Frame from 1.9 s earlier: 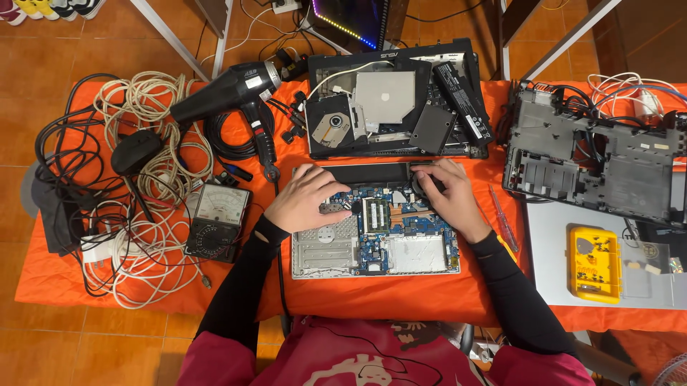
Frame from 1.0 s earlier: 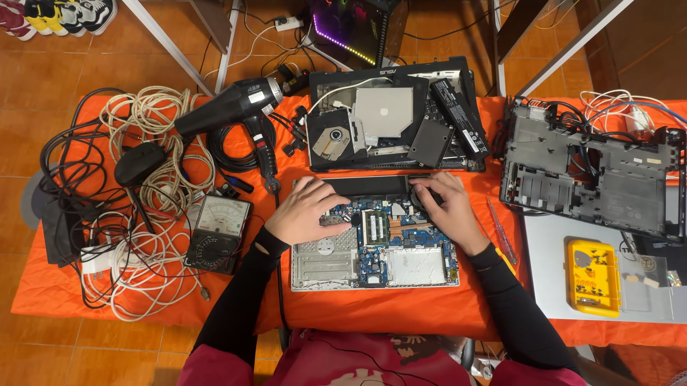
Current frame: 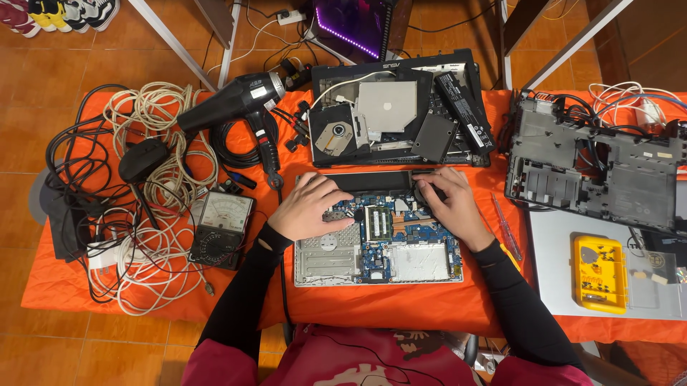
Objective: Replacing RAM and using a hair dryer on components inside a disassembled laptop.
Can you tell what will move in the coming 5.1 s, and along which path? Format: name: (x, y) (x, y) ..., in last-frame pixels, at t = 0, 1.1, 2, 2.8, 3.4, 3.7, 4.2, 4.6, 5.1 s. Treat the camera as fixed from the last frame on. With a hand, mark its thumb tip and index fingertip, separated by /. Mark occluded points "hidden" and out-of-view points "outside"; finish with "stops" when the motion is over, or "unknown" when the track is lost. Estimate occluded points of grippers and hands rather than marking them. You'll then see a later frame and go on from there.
left hand: (350, 224)/(348, 200) (364, 243)/(362, 210) (366, 244)/(363, 205) (362, 248)/(357, 206) (351, 222)/(341, 192) (353, 223)/(343, 192) (353, 223)/(344, 191) (351, 220)/(340, 188) (349, 216)/(337, 186)
right hand: (421, 185)/(416, 177) (424, 182)/(419, 177) (438, 170)/(433, 167) (421, 201)/(423, 193) (407, 223)/(411, 207) (408, 222)/(409, 211) stops

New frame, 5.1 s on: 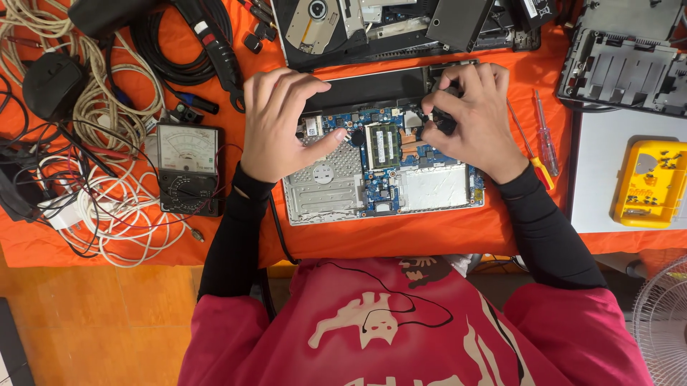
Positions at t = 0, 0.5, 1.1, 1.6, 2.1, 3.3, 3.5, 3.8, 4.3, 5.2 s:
left hand: (343, 130)/(322, 88) (349, 152)/(341, 110) (346, 151)/(339, 111) (347, 149)/(340, 109) (301, 104)/(293, 80) (356, 138)/(355, 106) (358, 142)/(354, 109) (353, 141)/(353, 111) (352, 140)/(352, 114) (234, 66)/(267, 61)
right hand: (430, 125)/(432, 114) (430, 125)/(433, 114) (434, 128)/(437, 109) (434, 133)/(434, 114) (466, 98)/(467, 92) (441, 98)/(428, 91) (396, 121)/(384, 106) (392, 128)/(380, 110) (389, 128)/(375, 107) (505, 56)/(486, 49)

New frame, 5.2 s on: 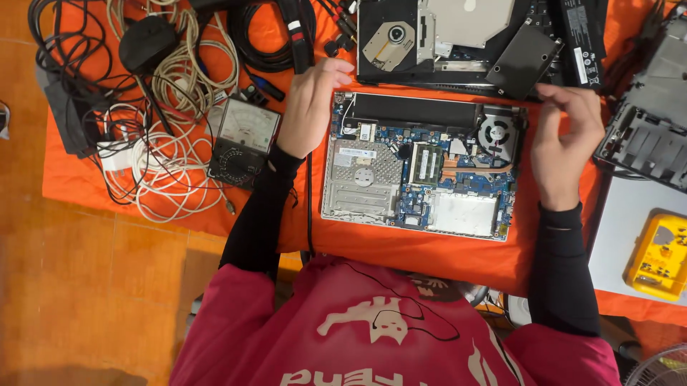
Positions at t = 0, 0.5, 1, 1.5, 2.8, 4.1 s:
left hand: (324, 64)/(346, 69) (344, 86)/(345, 83) (355, 100)/(347, 95) (351, 114)/(348, 93) (357, 101)/(353, 97) (357, 88)/(351, 88)
right hand: (553, 107)/(538, 98) (557, 112)/(543, 101) (555, 110)/(541, 101) (554, 111)/(539, 100) (551, 103)/(541, 92) (560, 100)/(548, 84)

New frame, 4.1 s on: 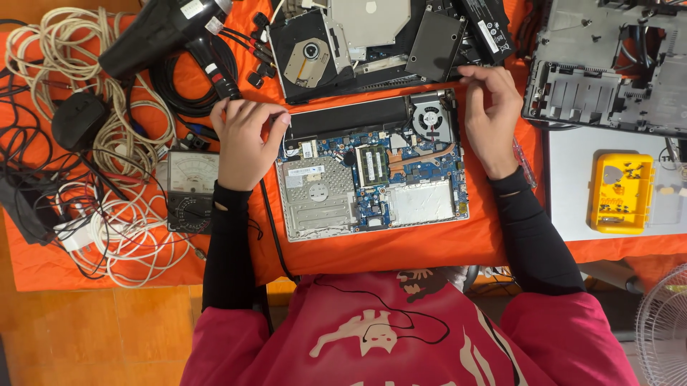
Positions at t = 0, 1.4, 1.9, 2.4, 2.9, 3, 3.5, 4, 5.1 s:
open laptop with exposed blue motherboard: (370, 165) (370, 165) (370, 165) (374, 158) (383, 154) (386, 156) (384, 171) stops
left hand: (287, 114)/(283, 115) outside (302, 102)/(302, 87) (272, 96)/(276, 103) (273, 95)/(275, 100) (275, 97)/(278, 102) (243, 84)/(259, 83) (325, 148)/(321, 125) (337, 166)/(333, 133)
right hand: (477, 83)/(462, 71) (480, 82)/(467, 71) (481, 83)/(470, 70) (475, 89)/(467, 74) (491, 84)/(485, 85) (491, 84)/(483, 84) (496, 90)/(481, 76) (480, 93)/(471, 79) (473, 104)/(464, 88)

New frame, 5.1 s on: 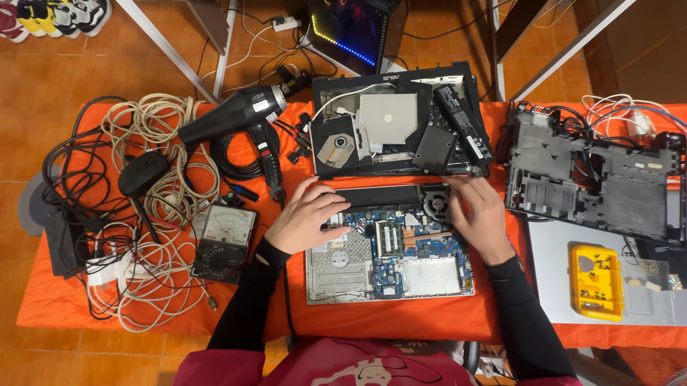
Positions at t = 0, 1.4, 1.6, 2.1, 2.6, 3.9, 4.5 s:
black plastic laptop bottom case: (597, 175) (597, 175) (597, 175) (597, 175) (603, 164) (617, 160) (300, 202)
left hand: (348, 232)/(346, 205) (349, 230)/(346, 208) (349, 231)/(346, 208) (347, 229)/(344, 208) (352, 226)/(350, 205) (355, 225)/(352, 196) (249, 183)/(299, 161)
right hand: (456, 191)/(448, 178) (454, 191)/(446, 180) (455, 193)/(447, 181) (497, 175)/(533, 158) (500, 171)/(520, 156) (582, 227)/(584, 210) (359, 284)/(366, 293)

